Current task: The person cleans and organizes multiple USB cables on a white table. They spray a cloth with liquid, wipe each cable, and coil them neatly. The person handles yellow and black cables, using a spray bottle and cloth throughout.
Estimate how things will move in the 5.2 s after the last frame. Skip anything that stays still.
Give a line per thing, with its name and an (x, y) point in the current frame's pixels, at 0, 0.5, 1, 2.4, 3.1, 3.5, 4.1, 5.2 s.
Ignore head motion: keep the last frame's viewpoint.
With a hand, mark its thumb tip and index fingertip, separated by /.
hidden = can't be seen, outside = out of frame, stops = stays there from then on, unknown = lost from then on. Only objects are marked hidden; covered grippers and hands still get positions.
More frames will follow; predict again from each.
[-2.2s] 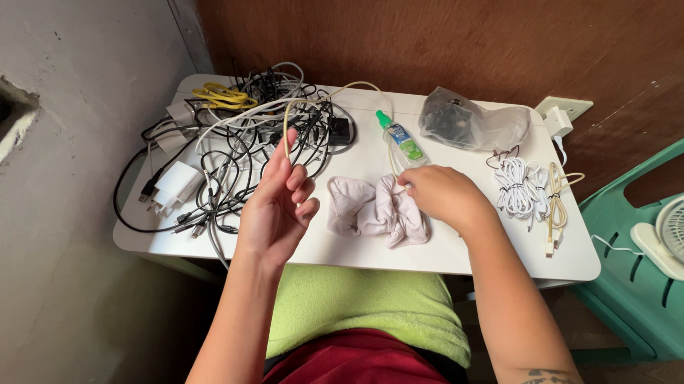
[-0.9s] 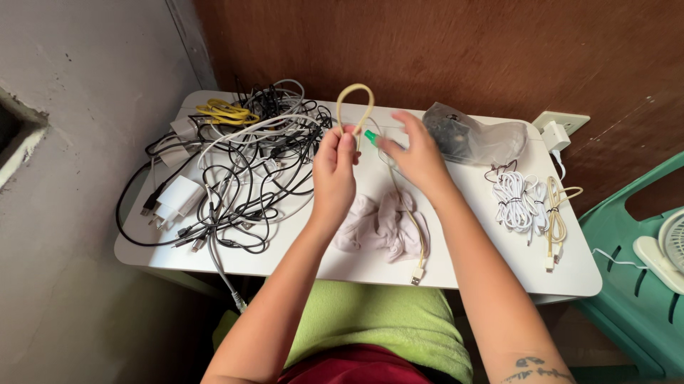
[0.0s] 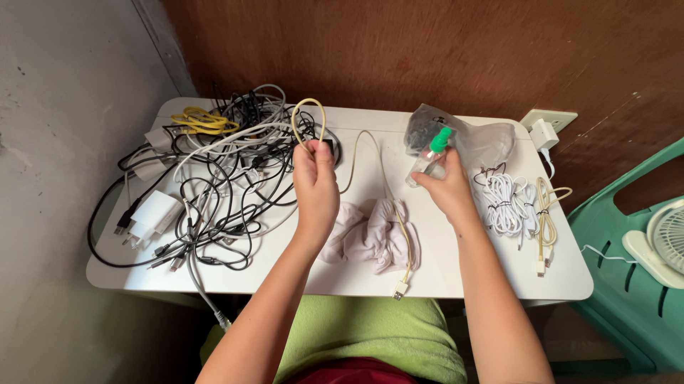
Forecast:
pale yellow USB cable: (312, 128) (292, 132) (341, 172) (235, 148) (372, 195) (399, 200) (432, 210) (453, 186)
left hand: (322, 147)/(326, 152) (325, 151)/(315, 163) (344, 202)/(323, 180) (245, 156)/(256, 175) (382, 229)/(374, 219) (400, 233)/(391, 221) (424, 233)/(415, 239) (455, 199)/(449, 220)
right hand: (414, 175)/(431, 149) (380, 196)/(360, 174) (384, 144)/(374, 162) (365, 237)/(358, 247) (358, 204)/(374, 184) (386, 195)/(398, 183) (430, 193)/(436, 190) (495, 149)/(488, 149)

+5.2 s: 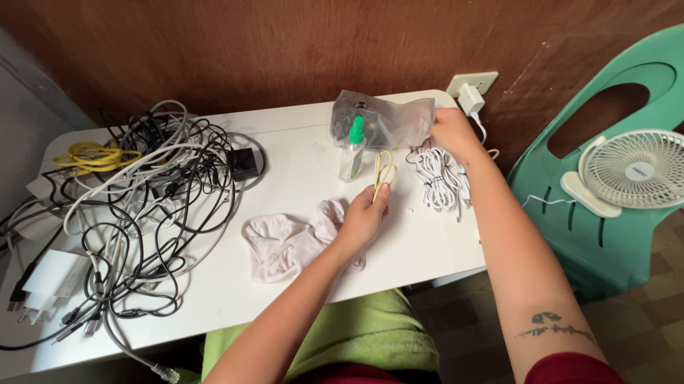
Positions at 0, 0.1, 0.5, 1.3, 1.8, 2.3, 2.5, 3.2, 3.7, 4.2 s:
pale yellow USB cable: (383, 173) (383, 174) (380, 173) (381, 176) (373, 175) (277, 194) (278, 205) (314, 245) (316, 256) (313, 243)
black twist tie: hidden hidden hidden hidden (397, 186) (336, 214) (320, 230) (327, 246) (324, 257) (327, 243)
left hand: (386, 186)/(386, 208) (386, 186)/(387, 208) (384, 186)/(385, 207) (387, 189)/(387, 207) (389, 191)/(390, 182) (302, 209)/(300, 222) (300, 222)/(296, 238) (303, 257)/(303, 250) (294, 262)/(311, 256) (288, 239)/(306, 242)
right hand: (421, 124)/(415, 125) (416, 129)/(407, 130) (413, 136)/(412, 129) (420, 126)/(419, 119) (409, 191)/(401, 189) (391, 223)/(387, 230) (359, 245)/(345, 242) (326, 263)/(312, 202) (331, 278)/(310, 249) (325, 272)/(310, 220)

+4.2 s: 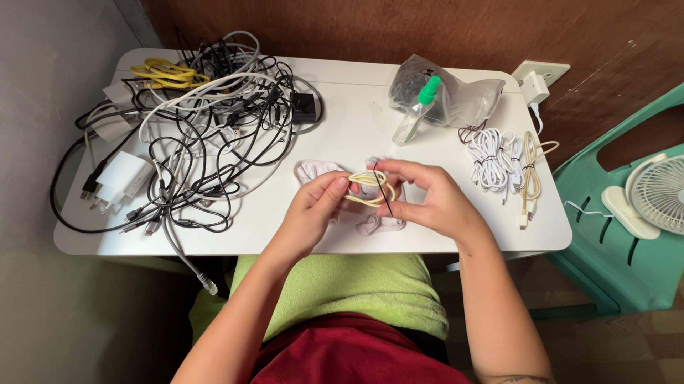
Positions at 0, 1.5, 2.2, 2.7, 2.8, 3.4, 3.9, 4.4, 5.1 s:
pale yellow USB cable: (369, 189) (315, 144) (354, 167) (385, 190) (384, 201) (396, 172) (468, 175) (480, 161) (484, 154)
black twist tie: (383, 192) (327, 188) (357, 185) (367, 183) (370, 183) (385, 179) (460, 177) (470, 165) (463, 166)
left hand: (344, 181)/(359, 189) (304, 155)/(304, 153) (347, 178)/(347, 166) (359, 210)/(361, 201) (363, 215)/(362, 200) (391, 190)/(389, 167) (465, 188)/(456, 186) (467, 166)/(477, 175) (457, 166)/(465, 180)
right hand: (379, 216)/(371, 166) (354, 222)/(347, 220) (389, 187)/(384, 151) (367, 194)/(365, 181) (371, 189)/(366, 179) (434, 154)/(422, 149) (467, 161)/(465, 161) (511, 155)/(483, 141) (502, 160)/(494, 148)

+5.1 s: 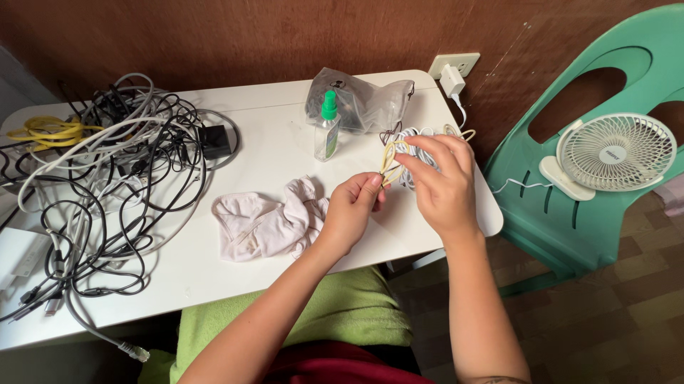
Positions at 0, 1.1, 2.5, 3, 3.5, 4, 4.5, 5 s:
pale yellow USB cable: (389, 164) (382, 179) (434, 171) stops
black USB cable: hidden hidden hidden hidden (130, 244) (88, 263) (107, 247) (192, 138)
tangled pile of cables: (96, 190) (96, 190) (96, 190) (96, 190) (71, 198) (48, 198) (43, 205) (33, 209)
left hand: (377, 176)/(389, 188) (371, 176)/(367, 170) (332, 188)/(339, 184) (151, 226)/(134, 206) (72, 266)/(61, 264) (27, 270)/(8, 265) (99, 286)/(76, 269) (174, 261)/(142, 232)
right hand: (411, 166)/(399, 156) (379, 194)/(383, 191) (377, 187)/(371, 179) (210, 214)/(202, 203) (155, 222)/(147, 219) (114, 263)/(114, 245) (128, 245)/(131, 239) (223, 105)/(219, 103)

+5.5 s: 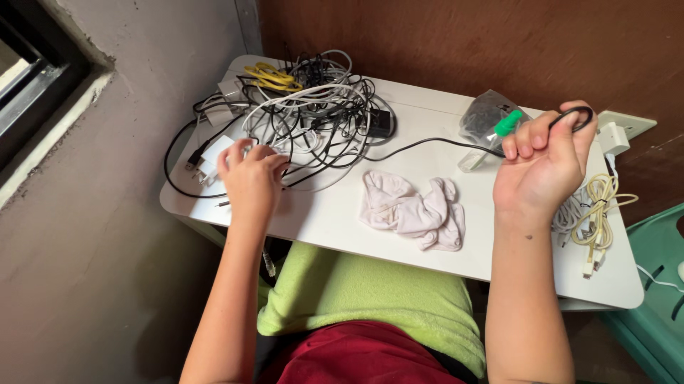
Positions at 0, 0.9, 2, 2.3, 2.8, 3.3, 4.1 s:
clear spray bottle with green cap: (488, 143) (488, 143) (488, 143) (488, 143) (488, 143) (497, 148) (500, 206)
pale pink cloth: (413, 211) (413, 211) (413, 211) (413, 211) (413, 211) (413, 211) (447, 199)
black USB cable: (449, 142) (340, 185) (444, 195) (404, 175) (379, 176) (389, 171) (380, 167)
left hand: (280, 162)/(285, 158) (328, 182)/(321, 168) (404, 197)/(405, 174) (370, 176)/(376, 168) (357, 202)/(353, 205) (387, 208)/(385, 191) (422, 192)/(420, 192)
right hand: (576, 111)/(563, 116) (333, 186)/(340, 179) (470, 166)/(453, 191) (457, 145)/(445, 141) (469, 133)/(471, 114) (482, 149)/(524, 121) (523, 201)/(511, 161)

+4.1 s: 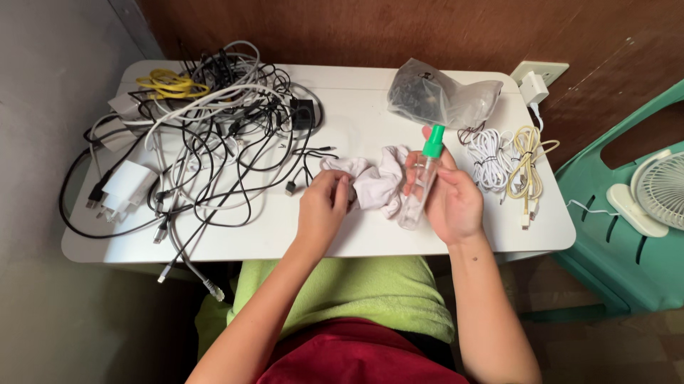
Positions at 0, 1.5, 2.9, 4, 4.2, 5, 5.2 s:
clear spray bottle with green cap: (421, 179) (385, 176) (376, 176) (378, 172) (374, 173) (367, 176) (371, 178)
pale pink cloth: (372, 182) (354, 186) (350, 190) (360, 188) (359, 188) (365, 195) (365, 195)
left hand: (348, 180)/(347, 179) (340, 179)/(338, 183) (329, 174)/(329, 186) (333, 177)/(335, 184) (333, 178)/(334, 185) (353, 179)/(340, 163) (357, 170)/(356, 164)
right hand: (441, 170)/(426, 131) (363, 170)/(392, 159) (356, 166)/(381, 154) (368, 150)/(370, 162) (360, 153)/(370, 164) (368, 140)/(373, 157) (373, 145)/(376, 162)

